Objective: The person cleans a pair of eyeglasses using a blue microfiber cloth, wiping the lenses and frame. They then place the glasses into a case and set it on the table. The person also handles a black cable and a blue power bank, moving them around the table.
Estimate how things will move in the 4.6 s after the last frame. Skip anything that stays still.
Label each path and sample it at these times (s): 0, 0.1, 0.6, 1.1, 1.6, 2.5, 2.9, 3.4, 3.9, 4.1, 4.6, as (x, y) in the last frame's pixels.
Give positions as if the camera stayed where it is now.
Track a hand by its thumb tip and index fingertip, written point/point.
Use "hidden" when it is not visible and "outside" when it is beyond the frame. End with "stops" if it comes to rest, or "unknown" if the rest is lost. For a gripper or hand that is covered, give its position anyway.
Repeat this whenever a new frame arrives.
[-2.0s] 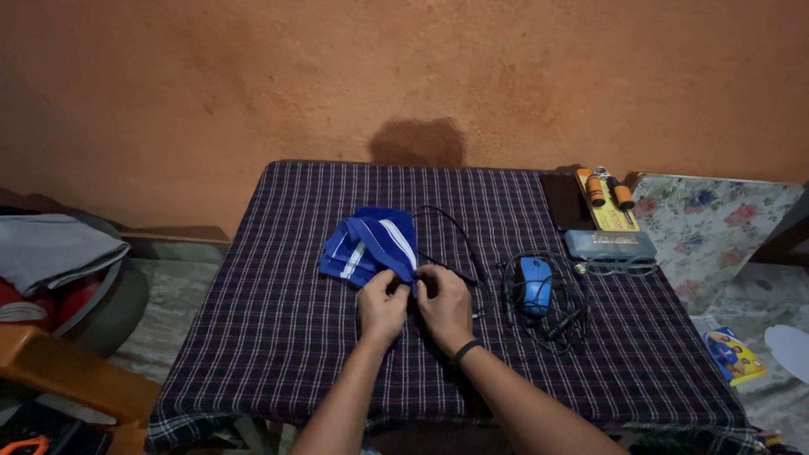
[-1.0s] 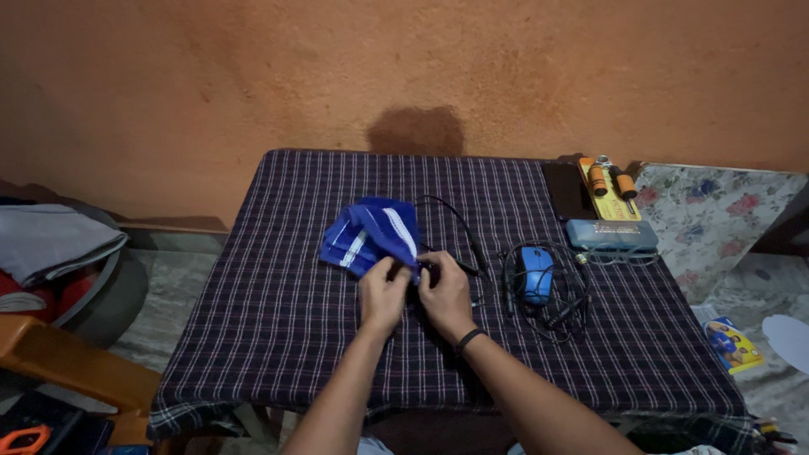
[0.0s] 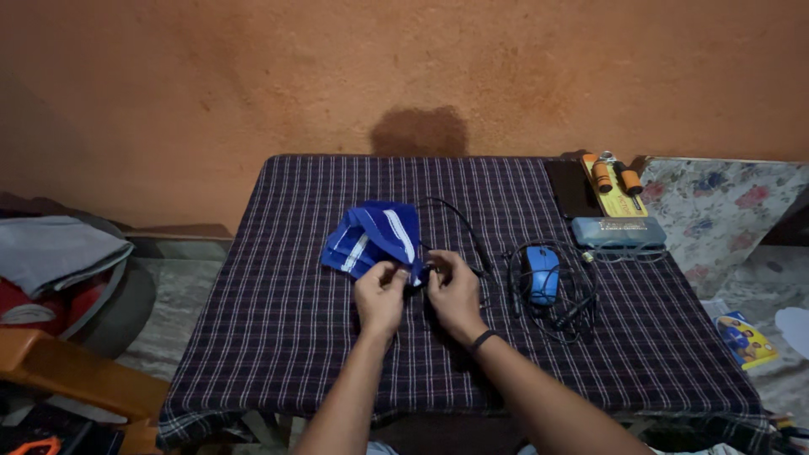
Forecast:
blue cloth with white stripes: (377, 238) (377, 238) (378, 238) (378, 238) (385, 242) (388, 242) (389, 244) (387, 243) (385, 243) (386, 242) (391, 247)
left hand: (405, 266)/(404, 269) (413, 273)/(408, 274) (404, 265)/(402, 269) (414, 272)/(410, 275) (425, 283)/(424, 275) (430, 280)/(427, 275) (433, 284)/(432, 276) (432, 280)/(428, 273) (419, 272)/(417, 271) (420, 271)/(416, 273) (445, 289)/(441, 281)
right hand: (431, 270)/(432, 255) (431, 273)/(431, 258) (425, 278)/(428, 266) (484, 250)/(491, 246) (444, 276)/(448, 272) (446, 266)/(447, 262) (475, 231)/(472, 229) (443, 261)/(447, 267) (479, 235)/(477, 244) (493, 244)/(480, 249) (485, 285)/(483, 288)

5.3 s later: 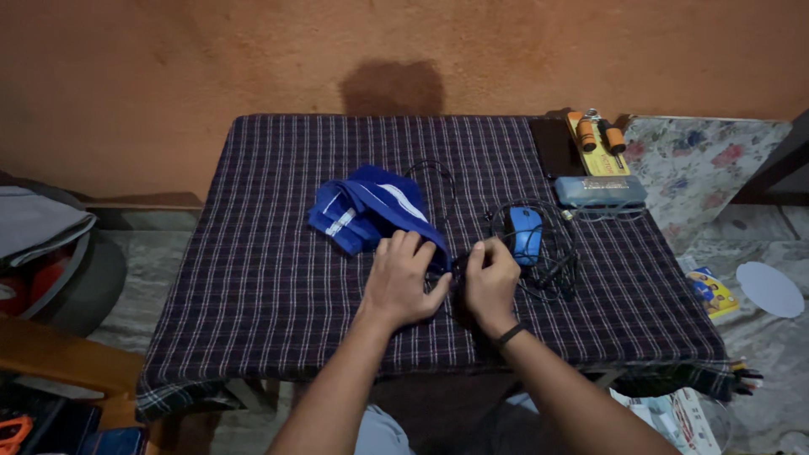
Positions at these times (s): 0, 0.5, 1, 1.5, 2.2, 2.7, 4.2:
black neckband earphone cable: (454, 197) (456, 199) (456, 200) (454, 201) (458, 197) (460, 198) (470, 199)
left hand: (446, 278)/(434, 250) (427, 263)/(428, 247) (427, 258)/(427, 247) (425, 263)/(419, 255) (451, 269)/(449, 251) (440, 270)/(445, 244) (437, 262)/(434, 257)
right hand: (479, 241)/(478, 250) (448, 261)/(451, 249) (440, 269)/(449, 265) (461, 247)/(468, 257) (461, 250)/(460, 244) (459, 256)/(457, 251) (457, 257)/(455, 251)

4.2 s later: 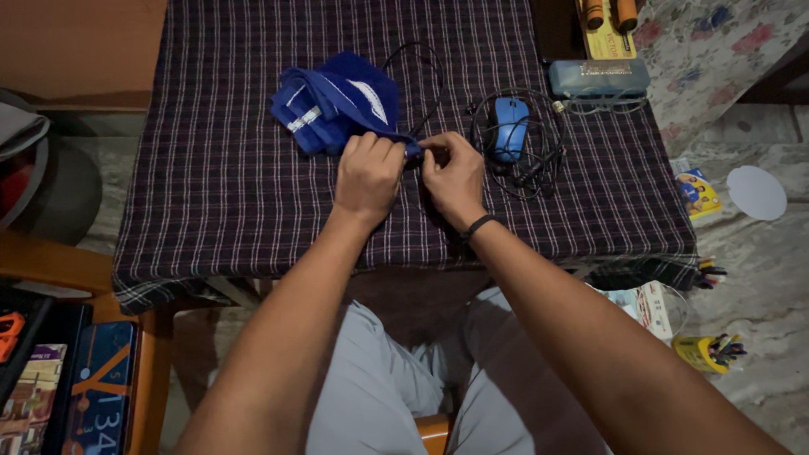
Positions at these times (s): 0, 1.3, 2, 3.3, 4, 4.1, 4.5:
left hand: (404, 155)/(401, 149) (398, 152)/(404, 132) (409, 161)/(407, 140) stops
right hand: (426, 151)/(424, 144) (440, 165)/(446, 160) (485, 154)/(487, 157) (447, 152)/(456, 151) (463, 133)/(469, 130) (462, 127)/(466, 125) (498, 132)/(518, 137)

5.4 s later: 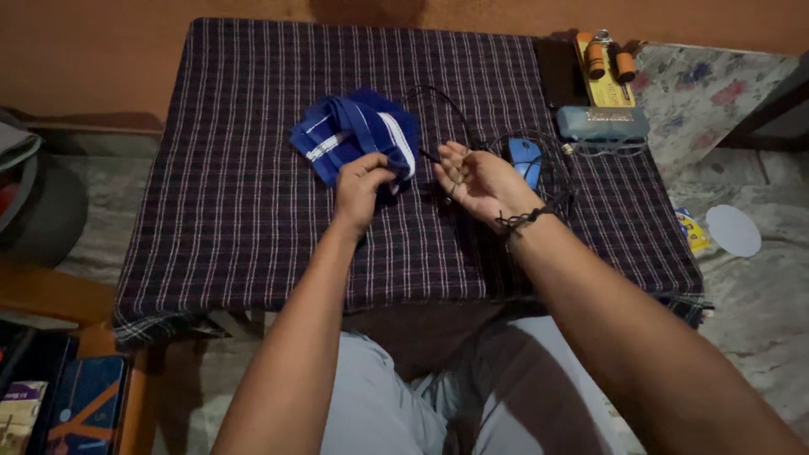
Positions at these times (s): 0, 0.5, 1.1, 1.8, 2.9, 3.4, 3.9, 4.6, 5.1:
left hand: (390, 173)/(398, 171) (419, 182)/(407, 163) (402, 165)/(401, 164) (386, 159)/(390, 161) (394, 179)/(390, 160) (381, 153)/(387, 166) (390, 163)/(387, 161) (410, 182)/(405, 169) (398, 176)/(395, 165)
right hand: (464, 159)/(450, 144) (443, 141)/(433, 124) (413, 177)/(414, 163) (422, 167)/(418, 170) (418, 169)/(417, 172) (418, 169)/(417, 173) (417, 169)/(415, 172) (421, 170)/(423, 174) (427, 165)/(425, 173)

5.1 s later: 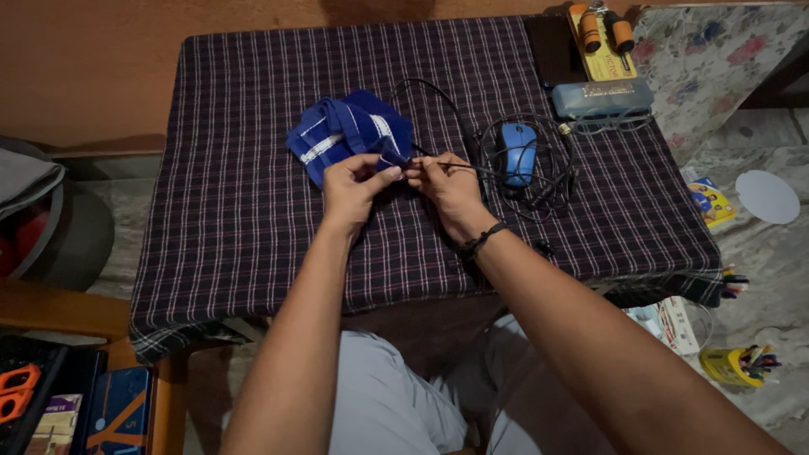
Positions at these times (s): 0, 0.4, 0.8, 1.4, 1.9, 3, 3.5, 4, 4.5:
left hand: (396, 171)/(393, 160) (391, 168)/(384, 155) (397, 171)/(393, 162) (381, 154)/(387, 152) (406, 167)/(400, 158) (389, 167)/(390, 153) (392, 168)/(387, 159) (401, 171)/(393, 157) (398, 175)/(394, 160)
right hand: (426, 157)/(425, 165) (433, 152)/(428, 162) (426, 158)/(423, 161) (407, 167)/(408, 187) (418, 193)/(418, 185) (397, 161)/(404, 167) (391, 196)/(400, 199) (405, 184)/(406, 184) (400, 194)/(399, 186)

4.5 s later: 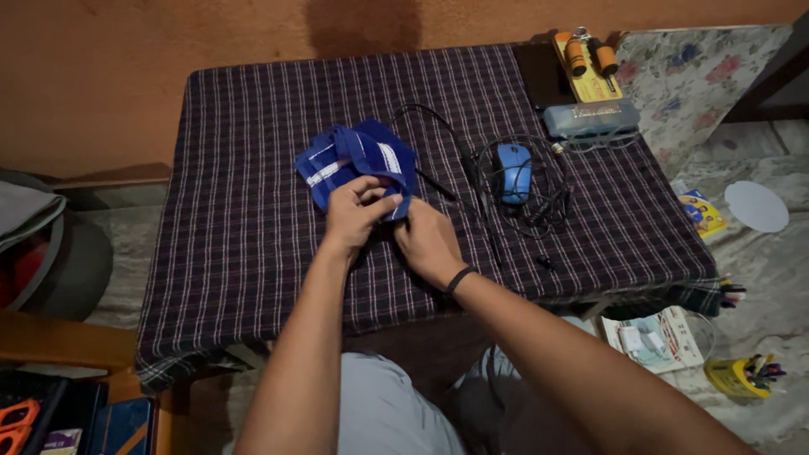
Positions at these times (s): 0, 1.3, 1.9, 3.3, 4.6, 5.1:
black neckband earphone cable: (454, 136) (446, 137) (451, 129) (478, 108) (474, 113) (470, 112)
left hand: (397, 199)/(393, 184) (358, 168)/(345, 156) (366, 182)/(356, 165) (391, 183)/(379, 178) (393, 158)/(382, 165) (382, 164)/(385, 174)
right hand: (399, 217)/(399, 210) (387, 229)/(390, 225) (393, 179)/(394, 180) (419, 187)/(418, 177) (381, 249)/(393, 252) (413, 191)/(415, 203)

